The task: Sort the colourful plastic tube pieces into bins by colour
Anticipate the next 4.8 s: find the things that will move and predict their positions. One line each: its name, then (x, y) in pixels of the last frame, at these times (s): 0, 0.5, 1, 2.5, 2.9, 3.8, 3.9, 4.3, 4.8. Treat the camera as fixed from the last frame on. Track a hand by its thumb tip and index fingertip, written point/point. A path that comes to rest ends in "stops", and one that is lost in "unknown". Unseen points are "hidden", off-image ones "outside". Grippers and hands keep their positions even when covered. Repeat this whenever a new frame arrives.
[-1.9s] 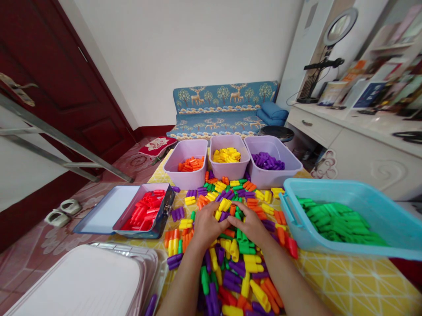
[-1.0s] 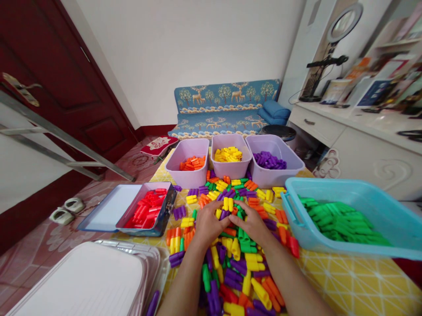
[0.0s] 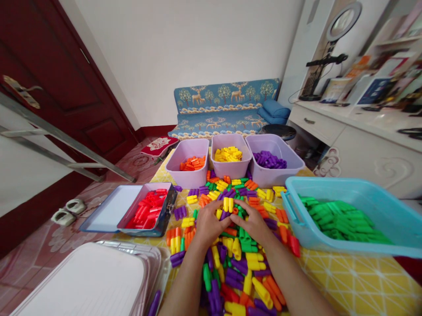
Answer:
bunch of yellow tube pieces: hidden hidden hidden (227, 205) (228, 209) (219, 194) (219, 194) (221, 197) (228, 210)
left hand: (232, 217)/(229, 204) (223, 212)/(219, 194) (212, 203)/(216, 201) (219, 208)/(221, 203) (219, 206)/(222, 204) (216, 202)/(214, 189) (217, 203)/(217, 189) (214, 206)/(219, 187) (217, 216)/(220, 207)
right hand: (231, 215)/(231, 200) (239, 214)/(234, 201) (234, 215)/(229, 207) (232, 207)/(231, 204) (232, 206)/(229, 202) (224, 199)/(216, 190) (222, 201)/(216, 193) (222, 203)/(216, 196) (235, 212)/(232, 201)

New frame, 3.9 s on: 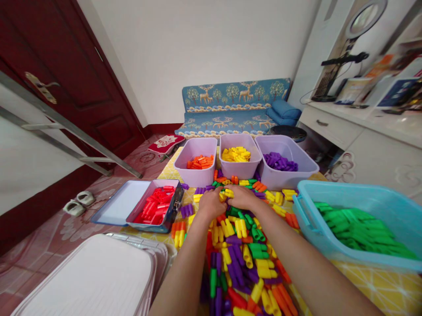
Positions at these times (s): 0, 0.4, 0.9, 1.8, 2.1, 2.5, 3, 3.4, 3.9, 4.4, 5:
bunch of yellow tube pieces: (226, 194) (229, 197) (236, 211) (230, 211) (240, 199) (246, 175) hidden hidden hidden hidden hidden
yellow tube piece: hidden hidden hidden hidden hidden hidden hidden (236, 223) (230, 213) (228, 219) hidden
left hand: (224, 203)/(224, 188) (222, 206)/(227, 187) (225, 216)/(227, 207) (225, 207)/(224, 208) (224, 208)/(224, 210) (223, 210)/(225, 210) (230, 211)/(231, 210) (243, 227)/(239, 207) (231, 214)/(232, 204) (236, 219)/(236, 215) (229, 214)/(231, 221)
right hand: (230, 201)/(223, 193) (230, 203)/(223, 196) (244, 213)/(241, 201) (234, 216)/(235, 217) (244, 207)/(244, 204) (251, 180)/(251, 172) (257, 242)/(248, 212) (248, 223)/(237, 208) (242, 216)/(243, 210) (242, 210)/(242, 207) (244, 219)/(232, 210)

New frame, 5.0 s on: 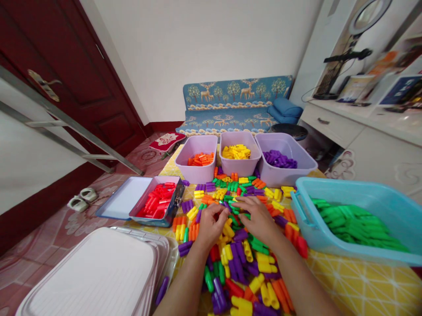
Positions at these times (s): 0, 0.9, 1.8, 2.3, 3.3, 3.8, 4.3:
green tube piece: (235, 210) (235, 210) (236, 209) (342, 194) hidden hidden hidden
green tube piece: hidden hidden hidden hidden (243, 209) (313, 183) hidden
left hand: (228, 209)/(230, 217) (224, 207)/(230, 219) (226, 207)/(232, 218) (219, 210)/(222, 200) (227, 217)/(227, 209) (224, 209)/(224, 207) (222, 204)/(223, 203)
right hand: (243, 214)/(231, 206) (239, 216)/(229, 203) (242, 213)/(234, 203) (331, 188)/(313, 182) (246, 211)/(242, 207) (310, 185)/(307, 188) (310, 185)/(295, 181)

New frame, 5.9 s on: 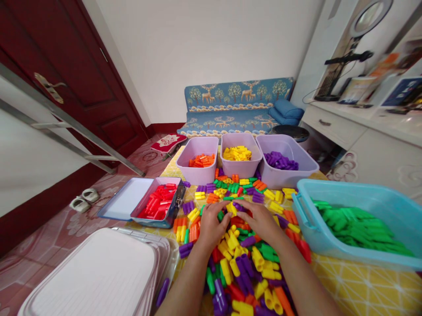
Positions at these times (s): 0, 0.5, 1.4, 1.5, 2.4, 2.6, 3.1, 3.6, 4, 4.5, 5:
purple tube piece: (241, 208) (247, 204) (265, 171) hidden hidden hidden hidden hidden hidden hidden hidden
purple tube piece: hidden hidden (229, 211) (229, 212) (247, 211) (275, 162) hidden hidden hidden hidden hidden
yellow tube piece: hidden hidden hidden hidden hidden hidden (236, 206) (233, 213) (220, 214) hidden hidden
bunch of green tube pieces: hidden hidden hidden hidden hidden hidden hidden (239, 204) (237, 206) (243, 202) (324, 187)
left hand: (230, 213)/(230, 203) (225, 221)/(231, 202) (228, 214)/(229, 205) (227, 213)/(228, 205) (230, 213)/(232, 210) (230, 212)/(232, 210) (227, 213)/(223, 197) (231, 222)/(231, 197) (228, 212)/(230, 203) (230, 211)/(232, 208) (227, 210)/(229, 208)
right hand: (239, 212)/(232, 200) (245, 206)/(240, 201) (269, 188)/(270, 173) (266, 189)/(268, 173) (248, 210)/(245, 203) (278, 185)/(277, 175) (244, 212)/(241, 196) (242, 215)/(235, 198) (242, 209)/(236, 199) (243, 206)/(242, 198) (336, 197)/(322, 185)

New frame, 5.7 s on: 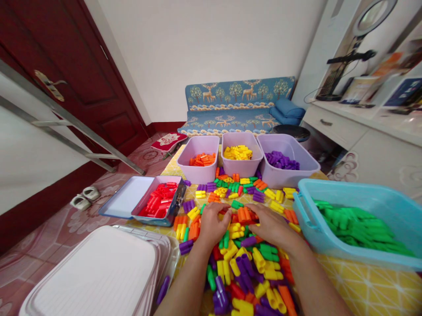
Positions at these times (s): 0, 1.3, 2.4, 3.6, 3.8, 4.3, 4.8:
bunch of orange tube pieces: (243, 214) (231, 202) (207, 160) hidden hidden hidden hidden
left hand: (230, 211)/(232, 208) (222, 206)/(225, 198) (205, 166)/(206, 151) (231, 207)/(230, 196) (234, 209)/(226, 196) (225, 211)/(231, 194) (222, 211)/(228, 194)
right hand: (251, 226)/(243, 207) (240, 205)/(237, 191) (242, 211)/(238, 199) (251, 214)/(238, 195) (255, 209)/(253, 190) (247, 212)/(239, 199) (241, 206)/(240, 194)

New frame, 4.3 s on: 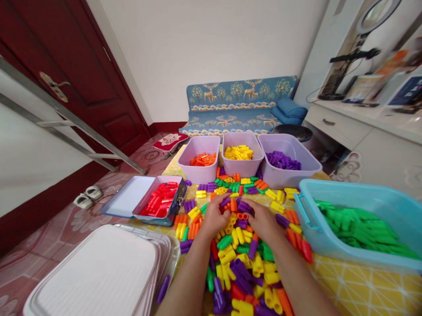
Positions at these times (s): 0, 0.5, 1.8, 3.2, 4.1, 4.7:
purple tube piece: (224, 202) (221, 201) (209, 187) hidden hidden hidden
purple tube piece: (245, 206) (243, 203) (239, 208) (255, 191) hidden hidden
left hand: (226, 211)/(231, 195) (222, 211)/(229, 194) (214, 190)/(209, 176) (232, 204)/(235, 199) (224, 202)/(223, 193) (224, 203)/(224, 194)
right hand: (248, 213)/(240, 199) (242, 206)/(241, 194) (240, 211)/(237, 200) (254, 191)/(252, 185) (243, 186)/(247, 183) (231, 193)/(232, 196)

